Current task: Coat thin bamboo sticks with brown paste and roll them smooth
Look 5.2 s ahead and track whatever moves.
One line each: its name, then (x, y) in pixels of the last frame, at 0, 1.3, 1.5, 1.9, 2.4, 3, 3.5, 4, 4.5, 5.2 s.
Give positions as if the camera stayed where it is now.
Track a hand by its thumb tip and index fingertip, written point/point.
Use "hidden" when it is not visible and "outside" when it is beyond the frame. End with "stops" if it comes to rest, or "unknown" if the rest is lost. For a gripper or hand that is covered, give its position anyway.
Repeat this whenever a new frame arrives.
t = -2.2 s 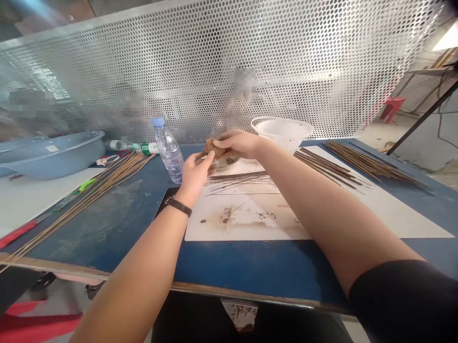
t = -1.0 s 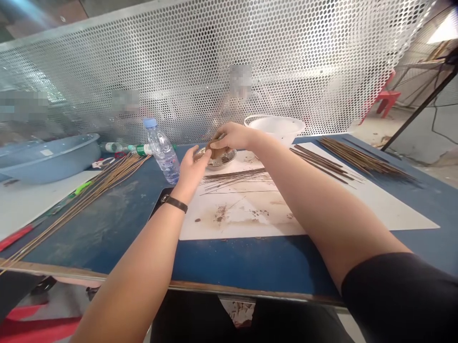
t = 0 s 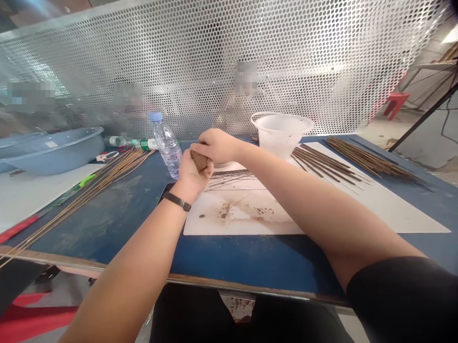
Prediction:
large lump of brown paste: (200, 159) (197, 158) (196, 161) (202, 161) (207, 158) (205, 160) (208, 156) (219, 155) (225, 155) (225, 155)
small piece of brown paste: hidden hidden hidden hidden hidden (225, 125) hidden hidden hidden (279, 178)
thin bamboo stick: (242, 190) (242, 190) (242, 190) (242, 190) (242, 190) (242, 190) (242, 190) (242, 190) (242, 190) (254, 189)
right hand: (191, 147)/(206, 155) (188, 160)/(200, 158) (189, 152)/(192, 150) (199, 157)/(208, 152) (205, 148)/(206, 147) (214, 134)/(219, 135) (203, 161)/(217, 155) (222, 156)/(224, 155) (234, 147)/(228, 147) (269, 185)/(269, 181)

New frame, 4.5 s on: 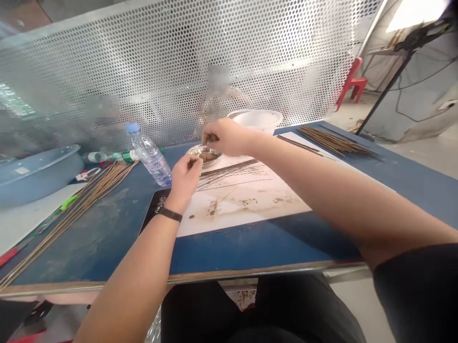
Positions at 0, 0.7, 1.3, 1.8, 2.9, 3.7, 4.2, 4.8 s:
left hand: (203, 162)/(202, 167) (228, 186)/(230, 183) (219, 187)/(218, 192) (226, 189)/(222, 187) (226, 187)/(224, 192) (219, 186)/(218, 191) (223, 187)/(220, 191) (222, 190)/(221, 192)
right hand: (213, 148)/(207, 149) (250, 178)/(250, 174) (251, 173)/(251, 172) (250, 187)/(248, 180) (251, 187)/(248, 178) (252, 188)/(249, 181) stops

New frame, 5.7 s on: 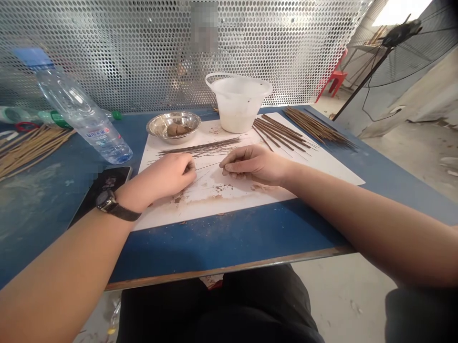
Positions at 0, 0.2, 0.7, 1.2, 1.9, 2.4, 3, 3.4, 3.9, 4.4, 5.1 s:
small piece of brown paste: (230, 165) (230, 165) (233, 164) (235, 161) (252, 133) (248, 132) (237, 141) (220, 153) (200, 153) (199, 168) (197, 168)
thin bamboo stick: (207, 167) (206, 166) (207, 166) (205, 157) (208, 154) (209, 156) (213, 157) (216, 160) (212, 164) (213, 166) (213, 171)
left hand: (193, 173)/(189, 177) (192, 173)/(189, 176) (192, 173)/(189, 176) (189, 160)/(187, 165) (194, 157)/(192, 165) (197, 160)/(196, 168) (203, 158)/(200, 167) (212, 161)/(209, 171) (205, 164)/(199, 157) (207, 178)/(203, 169) (208, 179)/(205, 169)
right hand: (224, 171)/(223, 168) (224, 173)/(222, 168) (225, 174)/(227, 171) (231, 174)/(223, 163) (243, 125)/(244, 118) (240, 123)/(245, 133) (237, 127)/(237, 140) (221, 153)/(224, 157) (226, 136)/(233, 158) (233, 168)/(225, 167) (228, 171)/(225, 176)

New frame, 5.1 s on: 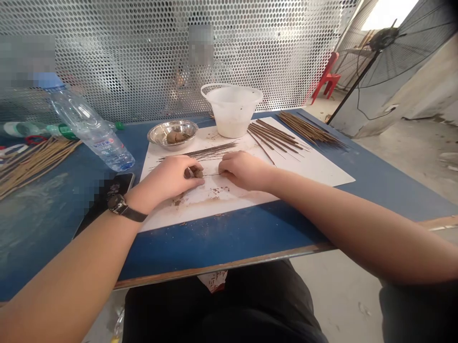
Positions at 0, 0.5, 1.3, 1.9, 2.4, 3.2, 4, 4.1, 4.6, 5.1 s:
small piece of brown paste: (196, 172) (182, 156) (178, 156) hidden hidden hidden (174, 159) (174, 156) (176, 161) (179, 163)
thin bamboo stick: (211, 174) (191, 180) (199, 186) (201, 186) (202, 185) (201, 187) (202, 180) (202, 177) (204, 177) (203, 184)
left hand: (207, 182)/(204, 173) (187, 137)/(188, 161) (179, 136)/(183, 156) (180, 141)/(179, 156) (177, 136)/(176, 151) (176, 133)/(178, 150) (173, 132)/(179, 149) (173, 132)/(178, 149) (176, 133)/(183, 151) (183, 139)/(185, 156)
right hand: (226, 173)/(223, 179) (197, 205)/(192, 181) (177, 229)/(188, 193) (164, 232)/(188, 186) (166, 238)/(189, 191) (172, 225)/(187, 182) (170, 212)/(187, 172) (170, 211)/(187, 170) (171, 206)/(187, 167) (165, 212)/(185, 172)

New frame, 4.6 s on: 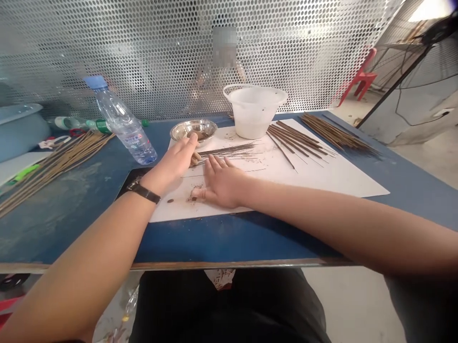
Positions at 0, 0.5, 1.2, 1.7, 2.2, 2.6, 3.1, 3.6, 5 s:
small piece of brown paste: (195, 157) (197, 159) hidden hidden hidden hidden hidden (197, 153) (233, 187)
thin bamboo stick: (220, 175) (219, 182) (224, 186) (228, 187) (224, 193) (222, 183) (221, 185) (218, 176) (228, 187)
left hand: (198, 130)/(201, 149) (204, 136)/(203, 153) (207, 143)/(203, 160) (208, 144)/(202, 161) (209, 146)/(201, 163) (208, 149)/(199, 164) (208, 150)/(199, 164) (209, 156)/(203, 161) (253, 223)/(234, 182)
right hand: (188, 200)/(205, 164) (183, 205)/(202, 168) (187, 232)/(211, 183) (185, 231)/(209, 186) (184, 239)/(208, 187) (188, 212)/(208, 173) (184, 214)/(206, 176) (199, 159)/(213, 163) (253, 151)/(256, 152)

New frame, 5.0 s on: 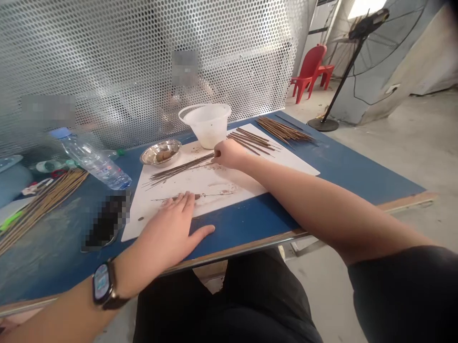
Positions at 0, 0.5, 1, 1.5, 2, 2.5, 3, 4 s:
small piece of brown paste: (195, 196) (199, 182) (200, 185) (198, 200) (202, 181) (201, 196) (198, 193) (191, 189)
thin bamboo stick: (190, 197) (194, 183) (194, 186) (193, 200) (197, 183) (194, 197) (194, 182) (192, 189)
left hand: (213, 224)/(199, 192) (215, 192)/(199, 170) (214, 198)/(198, 175) (213, 241)/(200, 199) (217, 186)/(202, 167) (219, 219)/(200, 189) (206, 171)/(201, 165) (176, 199)/(170, 196)
right hand: (214, 161)/(217, 161) (210, 162)/(216, 162) (209, 164)/(215, 165) (207, 164)/(214, 167) (208, 163)/(216, 167) (202, 172)/(210, 174) (203, 170)/(213, 175) (186, 206)/(194, 181)

